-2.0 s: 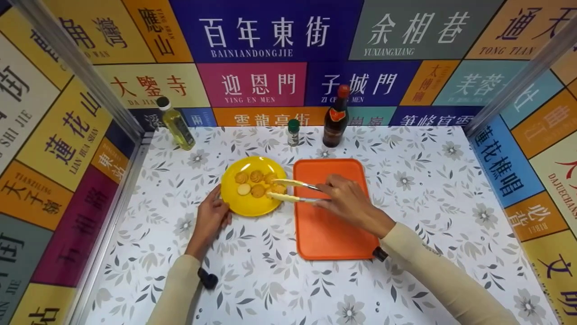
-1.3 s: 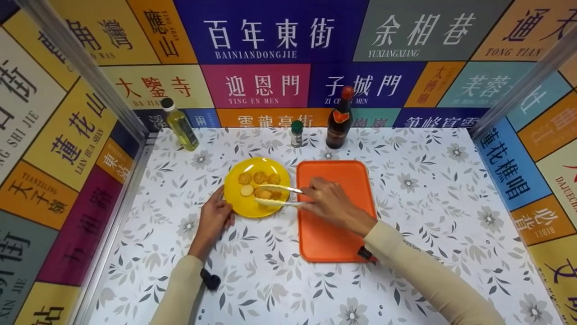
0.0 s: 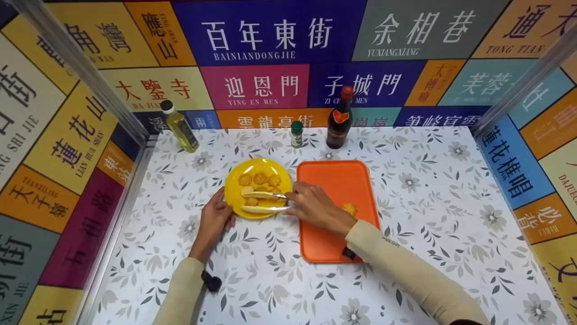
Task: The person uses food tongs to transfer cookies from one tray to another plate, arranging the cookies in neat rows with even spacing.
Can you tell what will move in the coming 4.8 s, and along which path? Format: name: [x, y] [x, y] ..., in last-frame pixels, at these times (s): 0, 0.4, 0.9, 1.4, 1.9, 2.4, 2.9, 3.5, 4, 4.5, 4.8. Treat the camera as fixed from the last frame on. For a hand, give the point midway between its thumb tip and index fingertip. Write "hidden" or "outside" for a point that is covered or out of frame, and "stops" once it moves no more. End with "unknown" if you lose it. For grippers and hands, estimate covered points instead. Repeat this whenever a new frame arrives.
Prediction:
metal tongs with yellow tips: [277, 202] [276, 204] [276, 201] [286, 198] [300, 195] [307, 195] [323, 197] [336, 197] [345, 196] [355, 201] [362, 204]
right hand: [290, 202] [289, 203] [290, 201] [300, 196] [314, 195] [324, 196] [337, 198] [351, 199] [360, 201] [371, 205] [379, 208]

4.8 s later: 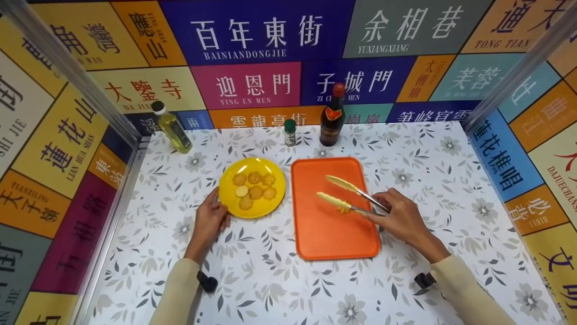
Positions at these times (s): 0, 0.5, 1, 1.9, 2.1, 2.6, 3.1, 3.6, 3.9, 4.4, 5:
metal tongs with yellow tips: [356, 200] [365, 202] [366, 202] [370, 211] [371, 212] [371, 213] [371, 213] [368, 211] [361, 207] [359, 208] [355, 207]
round golden cookie: [343, 208] [343, 208] [343, 208] [343, 208] [343, 208] [343, 208] [343, 205] [339, 202] [332, 199] [329, 201] [326, 198]
right hand: [373, 204] [384, 207] [385, 208] [387, 217] [388, 218] [390, 217] [390, 217] [386, 215] [379, 211] [377, 211] [373, 209]

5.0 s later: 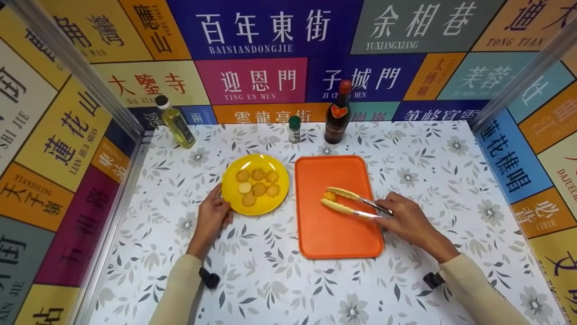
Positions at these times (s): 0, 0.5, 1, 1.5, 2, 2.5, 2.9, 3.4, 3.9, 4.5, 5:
metal tongs with yellow tips: [359, 206] [352, 198] [344, 190] [331, 190] [317, 191] [305, 193] [298, 196] [292, 198] [287, 201] [291, 199] [295, 198]
round golden cookie: [330, 197] [322, 189] [312, 183] [301, 184] [286, 185] [276, 190] [269, 194] [263, 197] stops
right hand: [378, 208] [371, 200] [362, 192] [351, 192] [335, 192] [322, 194] [314, 196] [308, 197] [304, 199] [308, 198] [311, 198]

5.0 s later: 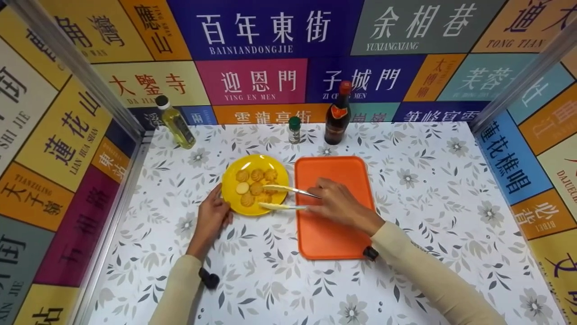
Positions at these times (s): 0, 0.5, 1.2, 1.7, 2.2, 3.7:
metal tongs with yellow tips: [295, 199] [299, 197] [330, 186] [354, 182] [367, 179] [417, 186]
right hand: [311, 198] [318, 198] [349, 190] [369, 185] [383, 184] [428, 192]

